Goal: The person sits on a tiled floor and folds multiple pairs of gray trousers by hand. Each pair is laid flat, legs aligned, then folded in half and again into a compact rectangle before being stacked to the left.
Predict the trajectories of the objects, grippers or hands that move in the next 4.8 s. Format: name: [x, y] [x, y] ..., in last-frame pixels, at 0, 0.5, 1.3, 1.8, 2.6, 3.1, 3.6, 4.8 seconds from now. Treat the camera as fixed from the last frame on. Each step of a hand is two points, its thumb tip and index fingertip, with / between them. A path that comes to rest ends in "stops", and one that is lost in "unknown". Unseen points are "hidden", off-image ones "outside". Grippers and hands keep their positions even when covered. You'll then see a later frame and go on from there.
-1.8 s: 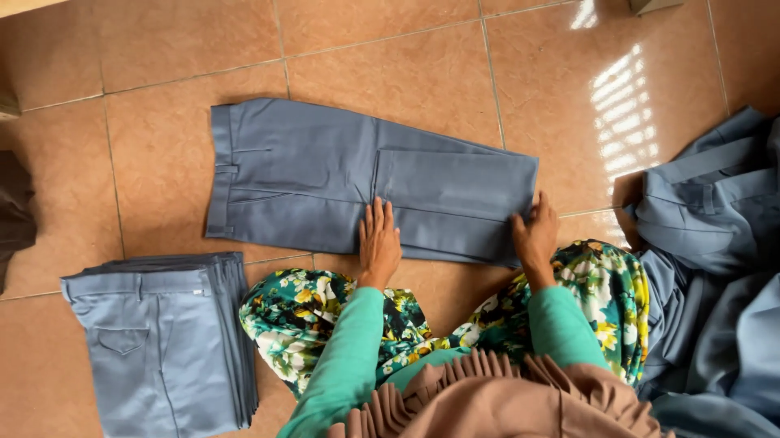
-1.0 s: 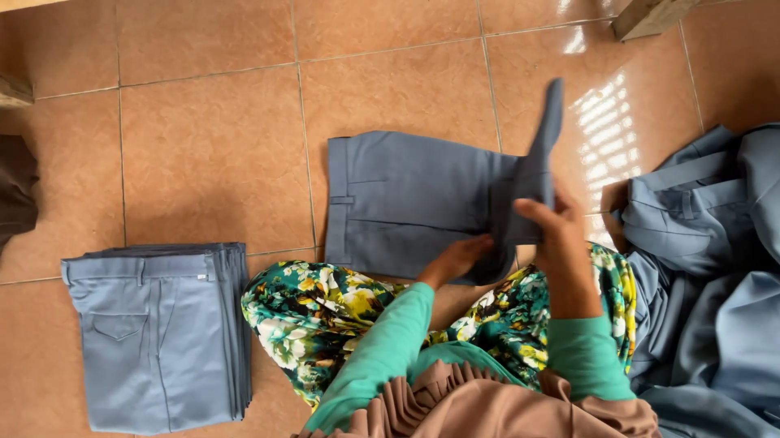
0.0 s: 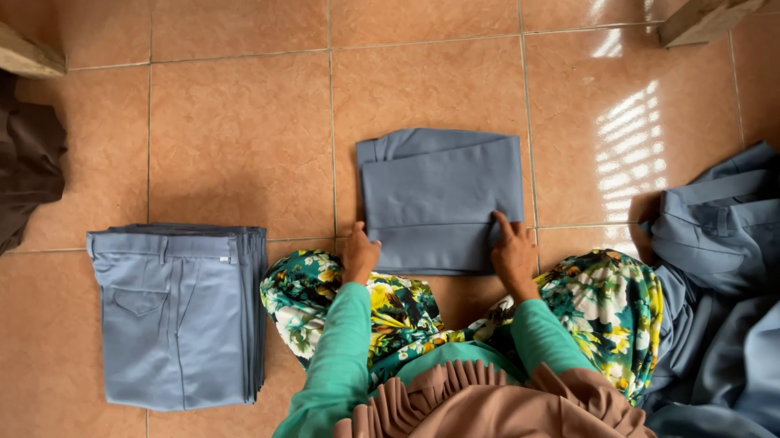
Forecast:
gray trousers: [441, 203] [453, 194] [443, 191] [449, 195] [456, 204] [400, 222] [444, 207] [109, 312]
left hand: [377, 241]/[362, 223] [418, 227]/[410, 203] [414, 224]/[412, 201] [413, 225]/[412, 202] [407, 234]/[379, 231] [401, 219]/[354, 216] [436, 270]/[429, 305] [136, 384]/[111, 370]
right hand: [501, 242]/[496, 212] [423, 229]/[423, 207] [491, 155]/[502, 133] [479, 236]/[490, 211] [460, 278]/[481, 226] [449, 273]/[438, 262] [464, 255]/[458, 257] [214, 209]/[224, 176]

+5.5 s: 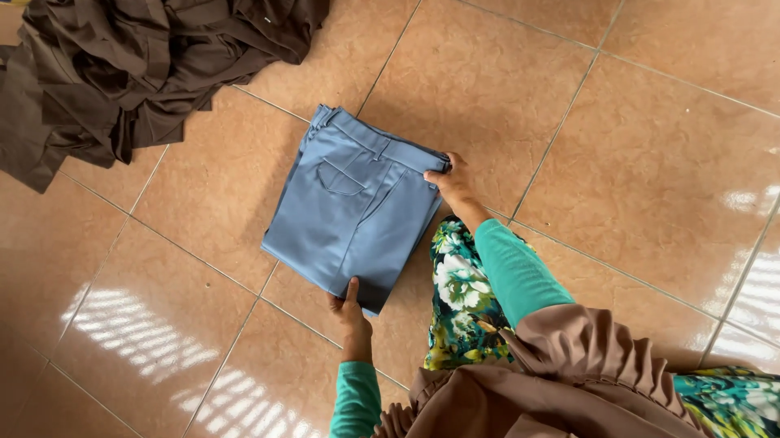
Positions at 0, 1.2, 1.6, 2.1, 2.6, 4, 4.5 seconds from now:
left hand: [356, 275]/[337, 272] [481, 176]/[462, 149] [545, 183]/[530, 156] [604, 205]/[595, 174] [771, 286]/[773, 248] outside outside
right hand: [422, 173]/[437, 155] [513, 175]/[534, 146] [579, 197]/[607, 173] [644, 225]/[678, 207] outside outside outside

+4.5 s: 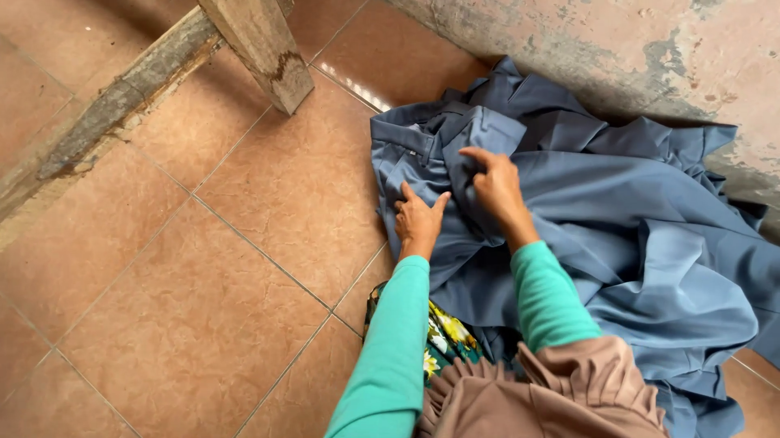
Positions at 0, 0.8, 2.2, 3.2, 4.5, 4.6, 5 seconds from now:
gray trousers: [579, 207] [497, 246] [410, 265] [287, 340] outside outside outside
left hand: [448, 195]/[405, 185] [311, 286]/[326, 281] [266, 277]/[286, 289] outside outside outside [249, 437]/[231, 417]
right hand: [481, 176]/[460, 150] [333, 296]/[328, 290] [302, 322]/[299, 299] [274, 394]/[271, 384] [304, 402]/[272, 390] [303, 404]/[270, 393] [365, 394]/[347, 375]

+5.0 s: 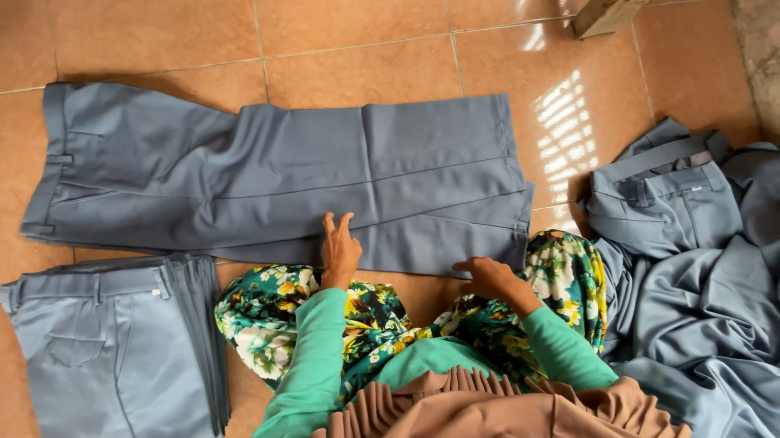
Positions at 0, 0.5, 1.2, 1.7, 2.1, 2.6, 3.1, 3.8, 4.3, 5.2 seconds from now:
gray trousers: [286, 180] [289, 182] [301, 173] [318, 174] [307, 192] [309, 196] [320, 195] [404, 199] [339, 186] [370, 190]
left hand: [353, 239]/[351, 215] [347, 227]/[345, 220] [343, 222]/[343, 216] [329, 208]/[332, 201] [343, 256]/[342, 255] [347, 265]/[346, 262] [364, 259]/[359, 232] [489, 263]/[497, 239] [349, 208]/[343, 207] [385, 236]/[380, 213]
right hand: [464, 283]/[454, 260] [499, 179]/[516, 170] [505, 157]/[516, 153] [522, 166]/[533, 150] [520, 227]/[524, 208] [505, 221]/[529, 212] [529, 199]/[542, 189] [605, 148]/[619, 129] [421, 195]/[430, 174] [519, 203]/[523, 181]

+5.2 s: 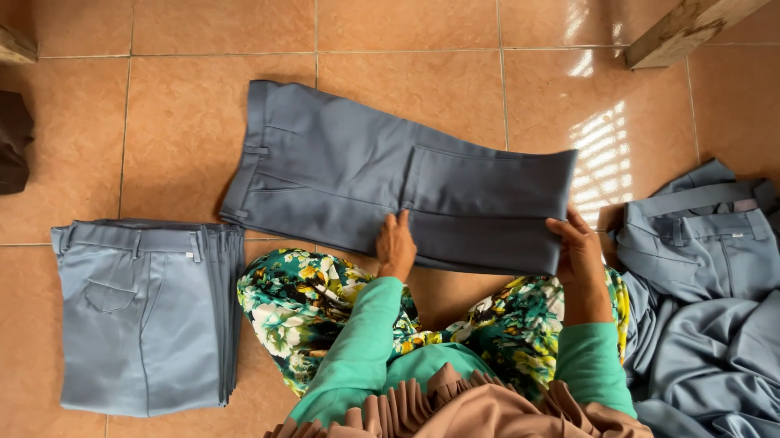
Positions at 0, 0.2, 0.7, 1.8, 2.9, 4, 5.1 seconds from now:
gray trousers: [402, 189] [447, 194] [436, 196] [431, 197] [421, 191] [348, 212] [148, 313]
left hand: [409, 235]/[407, 212] [457, 247]/[454, 219] [381, 222]/[393, 203] [384, 233]/[355, 230] [437, 262]/[433, 291] [286, 258]/[278, 236] [176, 398]/[119, 434]
right hand: [548, 220]/[556, 199] [591, 212]/[601, 183] [439, 207]/[447, 177] [472, 266]/[487, 224] [451, 261]/[450, 254] [439, 145]/[453, 153] [224, 238]/[224, 202]

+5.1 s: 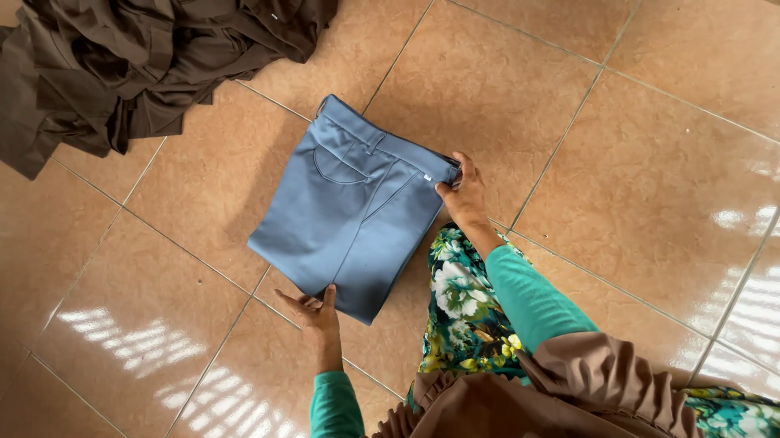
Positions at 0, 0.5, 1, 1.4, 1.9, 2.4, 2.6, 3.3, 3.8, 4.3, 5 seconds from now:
left hand: [333, 289]/[282, 290] [393, 228]/[367, 206] [479, 205]/[463, 174] [533, 213]/[521, 185] [628, 257]/[627, 223] outside outside outside outside outside outside
right hand: [439, 183]/[457, 154] [428, 190]/[428, 160] [503, 193]/[518, 162] [556, 213]/[578, 186] [659, 262]/[691, 245] outside outside outside outside outside outside

